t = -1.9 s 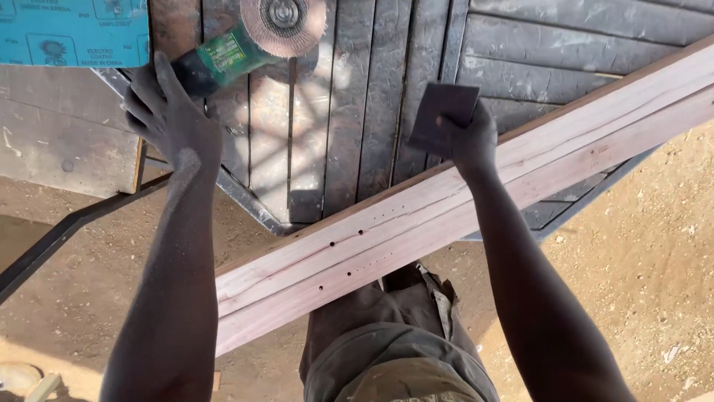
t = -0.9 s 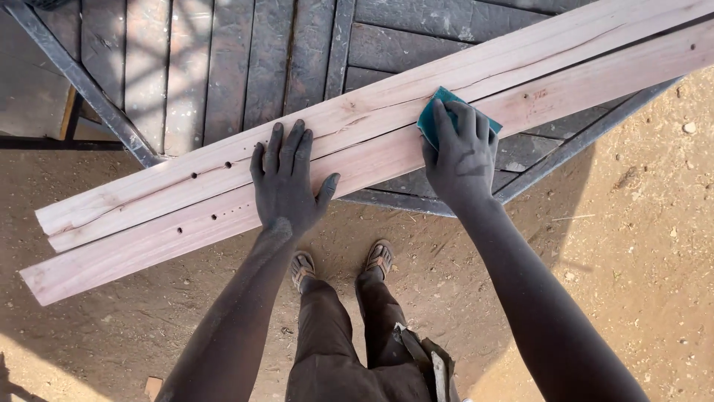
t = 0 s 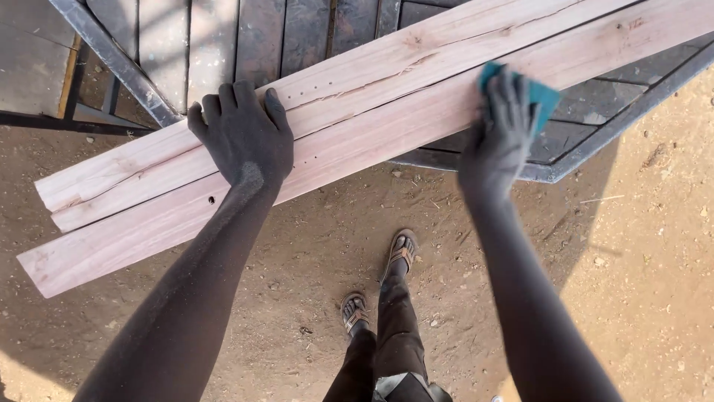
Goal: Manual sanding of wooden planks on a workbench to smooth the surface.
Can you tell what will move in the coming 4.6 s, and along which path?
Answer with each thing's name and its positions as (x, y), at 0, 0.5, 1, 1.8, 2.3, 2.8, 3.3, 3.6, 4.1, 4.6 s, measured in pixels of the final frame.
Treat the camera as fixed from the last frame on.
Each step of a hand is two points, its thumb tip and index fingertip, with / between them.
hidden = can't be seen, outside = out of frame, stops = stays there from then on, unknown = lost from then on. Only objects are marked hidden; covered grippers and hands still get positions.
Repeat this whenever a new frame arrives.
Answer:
small teal sandpaper piece: (518, 98) (391, 135) (360, 141) (580, 90) (591, 70) (633, 64) (657, 48) (487, 101) (434, 112) (713, 12)
left hand: (267, 95)/(253, 98) (264, 95)/(255, 99) (265, 95)/(249, 97) (262, 97)/(252, 100) (262, 97)/(250, 99) (264, 98)/(248, 98) (270, 100)/(250, 99) (269, 98)/(252, 97) (270, 102)/(257, 102) (528, 12)/outside
right hand: (493, 114)/(496, 79) (388, 155)/(378, 116) (358, 166)/(346, 137) (531, 109)/(529, 86) (536, 86)/(538, 54) (590, 74)/(598, 43) (605, 58)/(608, 40) (479, 137)/(463, 110) (420, 143)/(418, 112) (680, 32)/outside

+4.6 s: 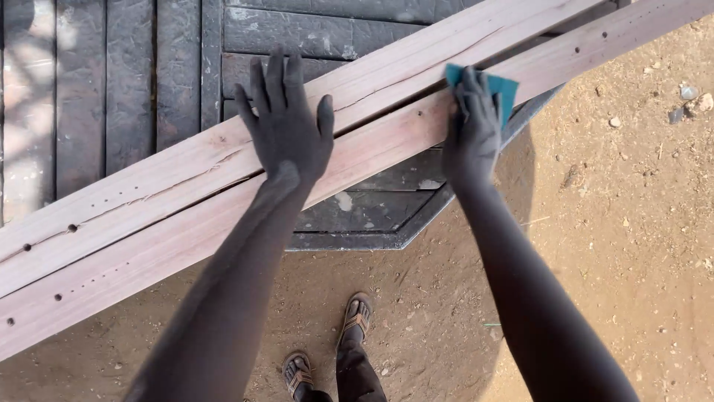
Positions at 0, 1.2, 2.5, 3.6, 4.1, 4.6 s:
small teal sandpaper piece: (482, 94) (425, 147) (597, 63) (615, 47) (567, 57) (566, 50)
left hand: (317, 105)/(283, 66) (352, 83)/(324, 82) (348, 83)/(319, 85) (350, 84)/(318, 80) (346, 83)/(315, 79) (345, 86)/(318, 88)
right hand: (461, 111)/(465, 83) (423, 168)/(410, 136) (563, 81)/(563, 65) (588, 69)/(585, 47) (544, 80)/(539, 63) (543, 82)/(535, 64)

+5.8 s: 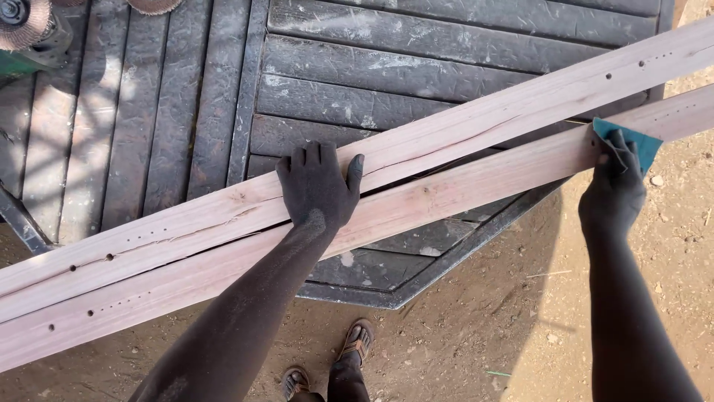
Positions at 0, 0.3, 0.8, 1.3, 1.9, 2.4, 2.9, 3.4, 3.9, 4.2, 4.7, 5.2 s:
small teal sandpaper piece: (627, 145) (400, 232) (424, 207) (644, 113) (657, 113) (669, 119) (590, 158) outside outside (649, 149) (611, 164) (606, 167)
left hand: (361, 163)/(332, 156) (359, 160)/(331, 156) (361, 161)/(332, 155) (361, 161)/(335, 151) (418, 149)/(406, 113) (536, 95)/(502, 93) (536, 100)/(509, 97) (530, 104)/(509, 99) (525, 103)/(506, 100) (531, 94)/(515, 97) (513, 88)/(504, 96) (504, 94)/(499, 94)
right hand: (592, 160)/(590, 145) (397, 257)/(391, 236) (415, 233)/(412, 209) (592, 121)/(621, 112) (594, 121)/(632, 88) (627, 132)/(633, 102) (576, 181)/(572, 149) (695, 143)/(681, 124) outside/(706, 127) (633, 173)/(622, 157) (605, 190)/(592, 177) (605, 186)/(589, 175)

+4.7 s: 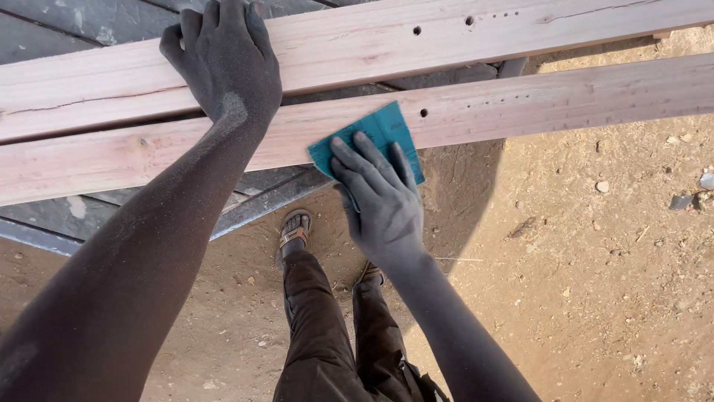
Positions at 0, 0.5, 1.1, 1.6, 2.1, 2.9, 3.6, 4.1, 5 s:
small teal sandpaper piece: (366, 151) (356, 154) (399, 110) (601, 94) (580, 118) (630, 71) (412, 117) (474, 109) (440, 97)
right hand: (348, 184)/(338, 164) (343, 178)/(336, 160) (382, 141)/(373, 121) (576, 118)/(579, 92) (559, 144)/(562, 124) (603, 91)/(603, 68) (405, 154)/(398, 127) (446, 136)/(452, 111) (423, 151)/(414, 121)

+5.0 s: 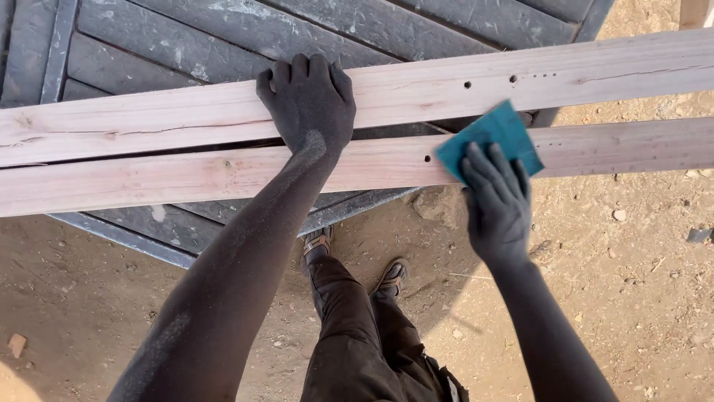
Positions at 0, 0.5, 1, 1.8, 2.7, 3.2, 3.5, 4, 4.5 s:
small teal sandpaper piece: (489, 147) (412, 142) (680, 149) (444, 156) (387, 166) (38, 180) (303, 157) (75, 169) (373, 166)
left hand: (333, 65)/(325, 74) (333, 63)/(322, 72) (334, 64)/(324, 72) (328, 63)/(316, 67) (135, 68)/(150, 57) outside outside outside outside
right hand: (469, 191)/(463, 165) (397, 192)/(401, 163) (635, 167)/(642, 150) (411, 179)/(426, 144) (358, 172)/(369, 150) (27, 226)/(28, 200) (280, 168)/(289, 146) (66, 205)/(60, 175) (336, 177)/(350, 152)

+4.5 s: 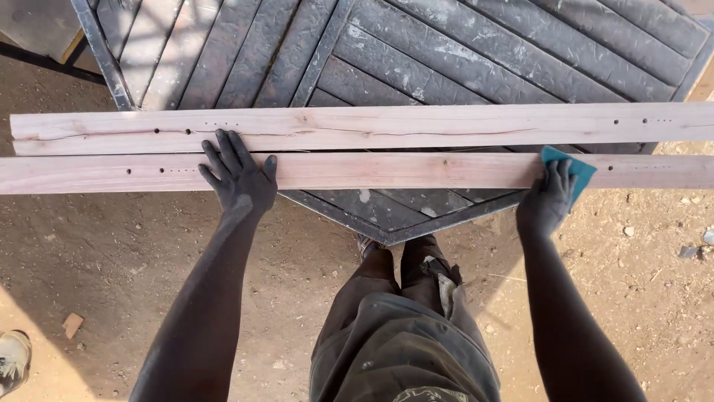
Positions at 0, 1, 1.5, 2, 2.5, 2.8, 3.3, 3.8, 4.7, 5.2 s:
small teal sandpaper piece: (567, 174) (396, 166) (478, 158) (200, 180) (459, 193) (262, 208) (388, 210) (389, 217) (344, 226) (176, 233)
smooth pale plank with drilled holes: (376, 170) (376, 170) (376, 170) (393, 183) (491, 192) (492, 192) (501, 192) (498, 192) (428, 188) (436, 196)
left hand: (272, 158)/(230, 136) (274, 154)/(233, 137) (46, 172)/outside outside/(33, 203) (122, 205)/(152, 220) (153, 210)/(164, 211) (152, 211)/(161, 214) (151, 211)/(162, 214) (122, 218)/(134, 215) (105, 219)/(131, 226)
right hand: (531, 180)/(541, 164) (379, 192)/(380, 169) (468, 172)/(468, 153) (192, 211)/(179, 188) (436, 204)/(442, 187) (250, 231)/(248, 212) (364, 220)/(372, 204) (369, 233)/(374, 214) (337, 234)/(343, 219) (182, 252)/(154, 234)

